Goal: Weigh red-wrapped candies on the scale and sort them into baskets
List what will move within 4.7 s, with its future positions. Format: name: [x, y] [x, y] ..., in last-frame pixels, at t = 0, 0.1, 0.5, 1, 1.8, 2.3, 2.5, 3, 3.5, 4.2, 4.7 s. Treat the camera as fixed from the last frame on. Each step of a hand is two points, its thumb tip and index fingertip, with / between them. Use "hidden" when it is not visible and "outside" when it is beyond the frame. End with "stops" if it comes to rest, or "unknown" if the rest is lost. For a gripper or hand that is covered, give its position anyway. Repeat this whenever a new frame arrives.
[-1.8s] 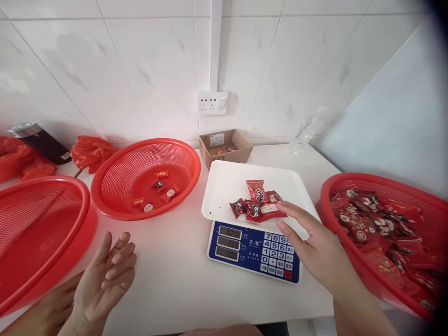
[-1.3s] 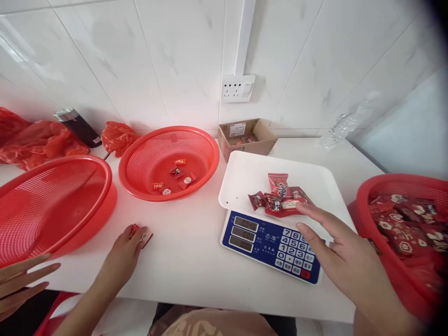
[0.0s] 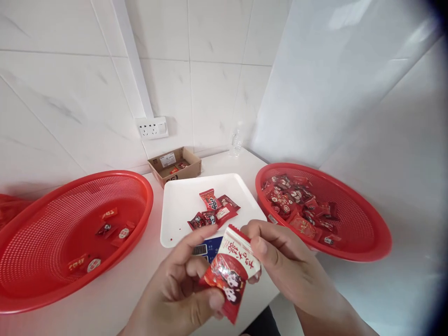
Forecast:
red and white candy packet with cartoon couple: [230, 273] [236, 276] [210, 264] [219, 263] [220, 263] [219, 263] [219, 264] [209, 270] [203, 263] [204, 271] [201, 274]
left hand: [226, 294]/[214, 232] [243, 303]/[239, 263] [235, 283]/[233, 272] [182, 264]/[199, 288] [178, 281]/[195, 303] [181, 279]/[198, 300] [183, 283]/[201, 302] [184, 272]/[201, 281] [174, 270]/[190, 276] [174, 254]/[180, 278] [168, 258]/[178, 282]
right hand: [248, 237]/[255, 264] [246, 232]/[253, 260] [215, 283]/[222, 272] [223, 250]/[235, 266] [233, 235]/[245, 263] [230, 236]/[244, 264] [229, 239]/[241, 262] [233, 258]/[241, 279] [224, 262]/[241, 296] [220, 266]/[242, 297] [219, 267]/[241, 297]

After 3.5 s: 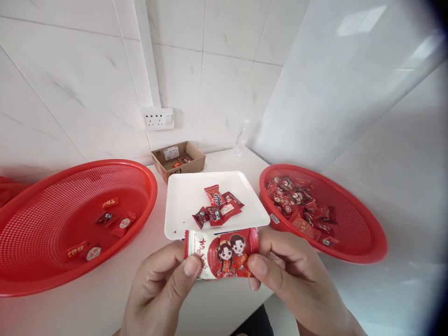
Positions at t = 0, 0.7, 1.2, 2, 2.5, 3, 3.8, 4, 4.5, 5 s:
red and white candy packet with cartoon couple: [222, 254] [221, 262] [219, 264] [220, 258] [223, 251] [220, 239] [213, 238] [212, 242] stops
left hand: [192, 259]/[208, 266] [190, 243]/[194, 268] [185, 248]/[193, 271] [190, 242]/[195, 265] [191, 234]/[193, 259] [218, 253]/[210, 218] [217, 251]/[204, 224] [219, 256]/[204, 227] [223, 268]/[207, 233] [224, 261]/[216, 236]
right hand: [246, 254]/[259, 288] [241, 258]/[260, 289] [239, 258]/[257, 290] [240, 258]/[257, 288] [241, 252]/[257, 281] [237, 242]/[252, 265] [214, 284]/[213, 245] [214, 287]/[213, 246] [217, 297]/[217, 257] [211, 284]/[213, 249]

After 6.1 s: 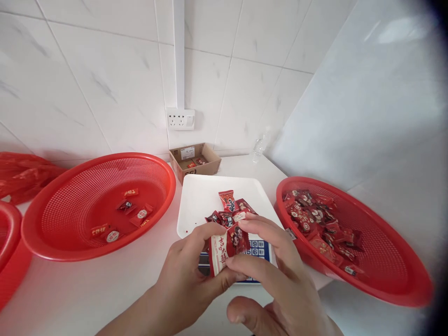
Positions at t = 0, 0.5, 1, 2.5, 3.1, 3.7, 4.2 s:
red and white candy packet with cartoon couple: [227, 249] [220, 259] [232, 260] [249, 252] [245, 251] [191, 192] [208, 217]
left hand: [238, 264]/[228, 236] [210, 288]/[210, 233] [230, 293]/[222, 223] [236, 266]/[235, 242] [245, 271]/[244, 253] [190, 198]/[191, 197] [210, 224]/[203, 210]
right hand: [227, 312]/[227, 265] [265, 288]/[253, 221] [244, 288]/[249, 231] [271, 242]/[271, 270] [243, 259]/[237, 254] [242, 232]/[234, 209] [248, 235]/[223, 236]

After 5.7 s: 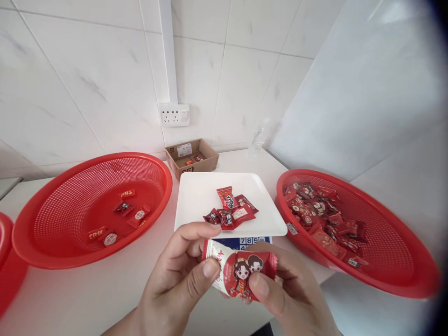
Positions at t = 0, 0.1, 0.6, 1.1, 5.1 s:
red and white candy packet with cartoon couple: [239, 271] [241, 274] [204, 258] [142, 292] hidden
left hand: [214, 258]/[219, 232] [213, 258]/[216, 232] [183, 246]/[183, 233] unknown
right hand: [247, 272]/[243, 294] [248, 273]/[243, 292] [279, 260]/[264, 265] [275, 251]/[266, 254] [315, 223]/[317, 201]

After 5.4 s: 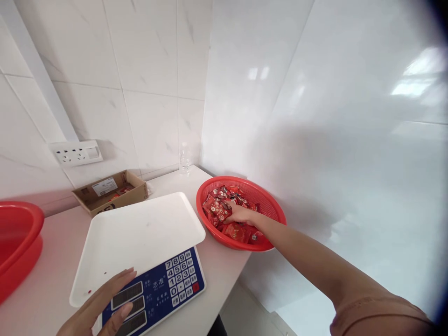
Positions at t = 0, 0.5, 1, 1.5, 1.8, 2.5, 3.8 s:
large bright red snack packet: hidden [232, 200] [228, 190] [152, 268] [139, 290] [104, 314] [100, 296]
small red and black candy: hidden hidden hidden hidden [166, 248] [162, 226] [161, 214]
dark red flat packet with white emblem: hidden hidden [222, 176] [154, 230] [142, 240] [116, 259] [149, 246]
right hand: [221, 213]/[221, 208] [228, 197]/[227, 194] [222, 189]/[227, 178] [152, 267]/[150, 239] [152, 252]/[141, 244] [148, 228]/[153, 221] [154, 243]/[154, 255]

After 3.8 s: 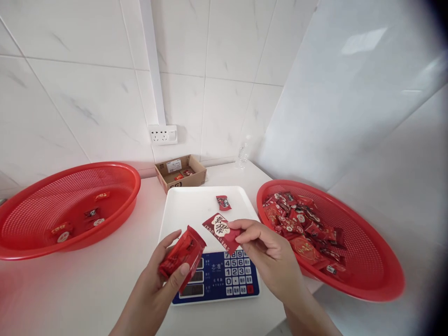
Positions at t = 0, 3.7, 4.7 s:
large bright red snack packet: [183, 257] [191, 213] [191, 213]
red candy packet with white emblem: hidden [303, 199] [202, 231]
right hand: [239, 235]/[238, 246] [297, 211]/[292, 211] [234, 267]/[232, 255]

